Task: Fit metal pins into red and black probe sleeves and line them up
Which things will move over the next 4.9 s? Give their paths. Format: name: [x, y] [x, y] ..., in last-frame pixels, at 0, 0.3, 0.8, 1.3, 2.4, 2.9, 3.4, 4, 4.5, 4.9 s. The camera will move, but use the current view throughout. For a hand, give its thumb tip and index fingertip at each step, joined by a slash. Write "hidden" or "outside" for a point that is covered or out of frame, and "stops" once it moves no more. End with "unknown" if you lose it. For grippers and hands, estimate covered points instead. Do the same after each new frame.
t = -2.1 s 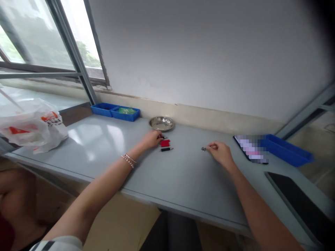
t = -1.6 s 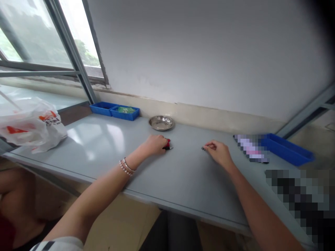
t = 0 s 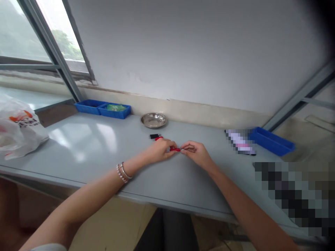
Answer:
red probe sleeve: [175, 149] [176, 148] [176, 148] [176, 147] [176, 146] [153, 132] stops
red probe sleeve: [158, 142] [158, 142] [158, 142] [158, 142] [158, 142] [158, 142] [159, 143] [169, 148] [175, 151] [175, 150]
metal pin tip: [182, 149] [182, 149] [182, 148] [184, 147] [182, 147] hidden hidden hidden [159, 132] [159, 132]
metal pin tip: hidden hidden hidden hidden hidden hidden [196, 144] [184, 148] [182, 151] [183, 151]
left hand: [176, 152]/[176, 152] [176, 151]/[176, 149] [177, 150]/[176, 149] [176, 149]/[175, 147] [174, 146]/[173, 145] [153, 132]/[153, 135] [161, 140]/[158, 139] [165, 151]/[165, 149] [173, 154]/[173, 154] [177, 153]/[175, 153]
right hand: [181, 151]/[181, 149] [181, 148]/[182, 151] [180, 149]/[182, 149] [180, 149]/[181, 148] [183, 147]/[182, 151] [195, 142]/[194, 141] [196, 145]/[195, 145] [183, 149]/[183, 148] [181, 152]/[181, 150] [180, 152]/[180, 152]

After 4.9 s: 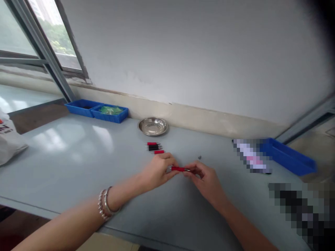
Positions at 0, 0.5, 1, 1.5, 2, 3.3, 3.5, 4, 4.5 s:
red probe sleeve: [177, 169] [179, 168] [175, 161] [151, 142] [152, 142] [159, 149] stops
red probe sleeve: [159, 152] [159, 152] [159, 152] [159, 152] [159, 152] [164, 162] [164, 163] [175, 173] [174, 174]
metal pin tip: [187, 170] [187, 170] [183, 162] hidden hidden hidden hidden [165, 150] [165, 150]
metal pin tip: [199, 158] [199, 158] [199, 158] [198, 158] [196, 159] [186, 172] [184, 175] [184, 174] [183, 177]
left hand: [179, 171]/[177, 171] [180, 172]/[179, 171] [173, 162]/[172, 161] [151, 141]/[151, 144] [157, 145]/[155, 146] [160, 166]/[161, 161] [162, 166]/[158, 165] [172, 177]/[170, 176] [175, 179]/[173, 177]
right hand: [184, 171]/[184, 170] [186, 170]/[187, 177] [188, 167]/[186, 172] [199, 156]/[199, 153] [198, 159]/[195, 160] [187, 172]/[184, 174] [184, 175]/[183, 177] [183, 175]/[181, 174] [183, 177]/[180, 177]

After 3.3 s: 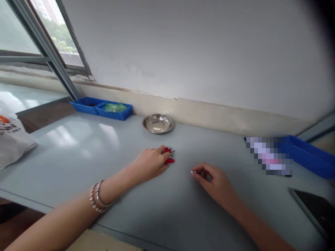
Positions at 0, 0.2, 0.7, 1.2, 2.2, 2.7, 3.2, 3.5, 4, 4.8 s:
red probe sleeve: [170, 161] [170, 163] [182, 174] [181, 175] [181, 178] [182, 178] [159, 141] [162, 147] [164, 150] [164, 150]
metal pin tip: [193, 172] [191, 175] [192, 174] [190, 177] [191, 178] [191, 179] [167, 142] [170, 146] hidden hidden
left hand: [166, 165]/[166, 160] [167, 165]/[164, 164] [179, 177]/[177, 176] [182, 179]/[180, 178] [181, 180]/[178, 180] [181, 181]/[177, 181] [159, 143]/[157, 144] [164, 148]/[161, 147] [167, 165]/[165, 149] [162, 169]/[165, 162]
right hand: [195, 172]/[192, 174] [192, 176]/[190, 177] [191, 176]/[188, 175] [190, 178]/[187, 178] [190, 179]/[189, 181] [188, 182]/[188, 179] [191, 179]/[190, 180] [190, 180]/[189, 183] [187, 173]/[186, 160] [190, 166]/[186, 162]

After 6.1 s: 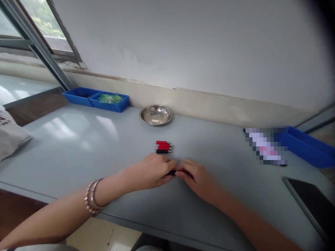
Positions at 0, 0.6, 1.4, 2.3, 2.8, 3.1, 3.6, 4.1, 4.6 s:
black probe sleeve: [171, 173] [174, 170] [180, 171] [182, 168] [179, 169] [161, 135] [161, 137] stops
black probe sleeve: [162, 151] [162, 151] [162, 151] [162, 151] [162, 151] [162, 151] [162, 151] [164, 156] [179, 172]
metal pin tip: [177, 173] [181, 171] [187, 173] [190, 169] [205, 155] hidden hidden hidden [207, 157]
metal pin tip: [170, 151] [170, 151] [170, 151] [170, 151] [170, 151] [170, 151] [170, 151] [170, 154] [185, 170]
left hand: [172, 177]/[171, 175] [178, 175]/[177, 176] [183, 173]/[180, 173] [182, 168]/[179, 175] [181, 172]/[181, 170] [163, 137]/[163, 136] [167, 145]/[165, 144] [163, 155]/[162, 153] [180, 173]/[178, 171]
right hand: [177, 171]/[178, 178] [180, 173]/[183, 176] [187, 176]/[191, 177] [187, 170]/[191, 171] [207, 156]/[205, 159] [203, 157]/[202, 155] [202, 158]/[202, 155] [203, 155]/[205, 155] [182, 168]/[188, 179]

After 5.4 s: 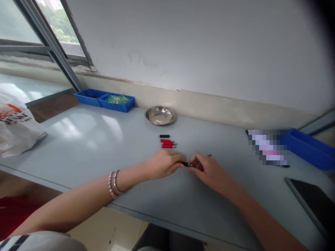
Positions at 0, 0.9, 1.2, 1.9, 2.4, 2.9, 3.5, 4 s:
black probe sleeve: [185, 165] [184, 160] [186, 159] [164, 130] [166, 135] [166, 134] stops
red probe sleeve: [167, 146] [167, 146] [167, 146] [167, 146] [167, 146] [167, 146] [175, 154] [182, 159]
metal pin tip: [174, 146] [174, 146] [174, 146] [174, 146] [174, 146] [174, 146] [184, 154] [189, 159]
metal pin tip: [190, 165] [191, 160] [195, 157] [204, 148] hidden hidden hidden hidden
left hand: [184, 165]/[183, 166] [184, 163]/[184, 163] [184, 161]/[185, 162] [165, 133]/[165, 132] [166, 133]/[167, 134] [168, 139]/[168, 136] [175, 156]/[172, 155] [181, 161]/[179, 164]
right hand: [189, 168]/[190, 166] [189, 161]/[187, 162] [191, 160]/[191, 159] [203, 148]/[202, 150] [201, 151]/[202, 149] [203, 149]/[201, 148] [188, 155]/[186, 160] [189, 157]/[189, 165]

